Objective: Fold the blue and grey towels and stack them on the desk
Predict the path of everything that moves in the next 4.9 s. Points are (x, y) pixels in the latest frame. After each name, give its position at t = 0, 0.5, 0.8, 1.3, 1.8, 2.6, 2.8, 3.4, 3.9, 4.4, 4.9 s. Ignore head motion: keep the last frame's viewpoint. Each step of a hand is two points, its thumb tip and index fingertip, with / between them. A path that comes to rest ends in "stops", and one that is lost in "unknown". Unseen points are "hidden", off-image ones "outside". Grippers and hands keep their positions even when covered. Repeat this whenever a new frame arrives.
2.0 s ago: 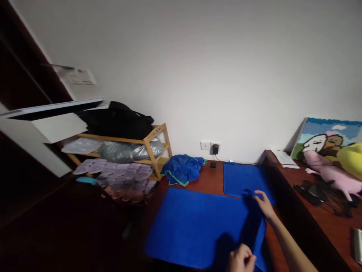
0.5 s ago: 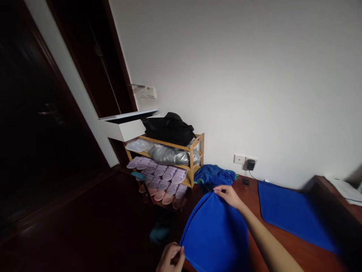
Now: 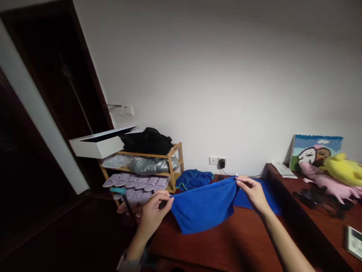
blue towel: (205, 206) (227, 242) (228, 226) (253, 242) (218, 232) (223, 227) stops
left hand: (172, 198)/(168, 202) (181, 193)/(175, 195) (183, 196)/(175, 200) (205, 222)/(207, 224) (191, 242)/(190, 247) (211, 227)/(211, 214) (211, 225)/(211, 213) (213, 214)/(212, 204) (213, 212)/(215, 203) (215, 217)/(214, 206) (213, 217)/(213, 206)
right hand: (237, 182)/(236, 179) (260, 193)/(256, 190) (269, 200)/(267, 196) (284, 205)/(284, 200) (211, 193)/(209, 191) (240, 219)/(241, 210) (238, 217)/(240, 208) (236, 218)/(239, 210) (239, 217)/(241, 208) (239, 217)/(241, 209) (241, 224)/(243, 214)

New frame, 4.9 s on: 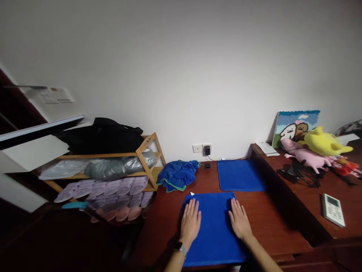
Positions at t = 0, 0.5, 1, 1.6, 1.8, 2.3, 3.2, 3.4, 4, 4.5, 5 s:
left hand: (201, 211)/(200, 199) (208, 230)/(206, 215) (192, 234)/(190, 218) (196, 230)/(194, 215) (194, 230)/(193, 216) (234, 232)/(234, 216) (188, 236)/(185, 221) (204, 227)/(202, 213) (192, 221)/(189, 210) (187, 223)/(185, 211) (192, 218)/(191, 206)
right hand: (229, 210)/(231, 199) (230, 220)/(232, 208) (232, 228)/(234, 215) (233, 229)/(234, 216) (231, 230)/(233, 217) (233, 234)/(232, 220) (228, 220)/(231, 208) (229, 221)/(231, 209) (228, 222)/(232, 210) (223, 202)/(226, 193) (223, 200)/(228, 192)

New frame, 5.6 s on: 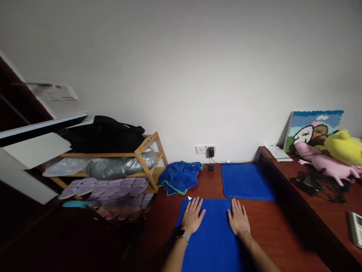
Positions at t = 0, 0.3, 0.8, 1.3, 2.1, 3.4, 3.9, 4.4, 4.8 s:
left hand: (204, 210)/(203, 199) (193, 207)/(192, 197) (200, 208)/(201, 197) (208, 211)/(205, 200) (189, 210)/(189, 199) (188, 220)/(185, 208) (232, 233)/(229, 217) (187, 231)/(186, 217) (188, 230)/(187, 216)
right hand: (229, 211)/(233, 200) (229, 211)/(232, 200) (229, 211)/(232, 200) (229, 211)/(233, 201) (228, 217)/(233, 205) (231, 231)/(235, 218) (232, 232)/(234, 218) (231, 232)/(235, 218) (233, 247)/(236, 230)

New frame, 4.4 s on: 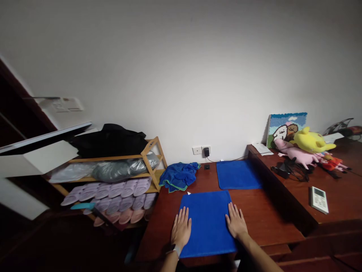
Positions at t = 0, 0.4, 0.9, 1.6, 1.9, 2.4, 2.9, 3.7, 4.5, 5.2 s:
left hand: (189, 219)/(187, 208) (189, 219)/(188, 208) (227, 226)/(226, 212) (188, 229)/(185, 217) (224, 236)/(223, 221) (186, 234)/(184, 221) (184, 236)/(182, 223) (222, 199)/(221, 190) (192, 201)/(191, 193) (217, 201)/(215, 193)
right hand: (226, 215)/(229, 205) (228, 226)/(230, 214) (229, 227)/(230, 214) (230, 228)/(232, 215) (231, 237)/(232, 224) (231, 237)/(231, 224) (223, 204)/(225, 195) (223, 200)/(225, 192) stops

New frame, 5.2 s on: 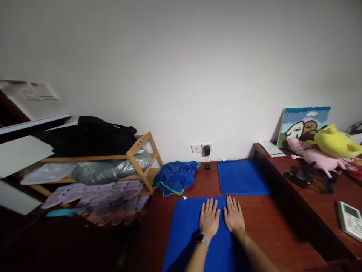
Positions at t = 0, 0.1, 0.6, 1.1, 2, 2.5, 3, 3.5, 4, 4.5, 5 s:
left hand: (218, 210)/(217, 200) (205, 209)/(203, 199) (186, 208)/(184, 198) (200, 210)/(199, 199) (189, 222)/(184, 209) (189, 220)/(185, 208) (222, 231)/(220, 215) (182, 231)/(178, 217) (192, 231)/(188, 216) (213, 243)/(210, 224) (184, 240)/(178, 224)
right hand: (226, 209)/(228, 198) (225, 208)/(228, 198) (225, 209)/(228, 199) (225, 212)/(228, 201) (227, 216)/(230, 204) (227, 226)/(230, 213) (228, 229)/(229, 214) (228, 229)/(231, 215) (230, 240)/(231, 224) (229, 241)/(231, 224) unknown

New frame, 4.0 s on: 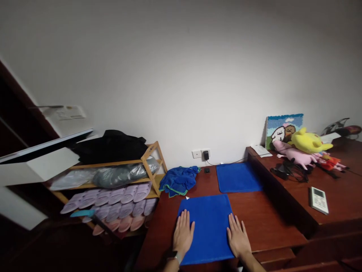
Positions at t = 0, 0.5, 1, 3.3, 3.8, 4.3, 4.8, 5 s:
left hand: (196, 221)/(192, 210) (214, 229)/(211, 215) (189, 229)/(183, 217) (188, 245)/(185, 230) (182, 246)/(181, 236) (180, 256)/(184, 264) (177, 260)/(173, 259) (181, 263)/(175, 254)

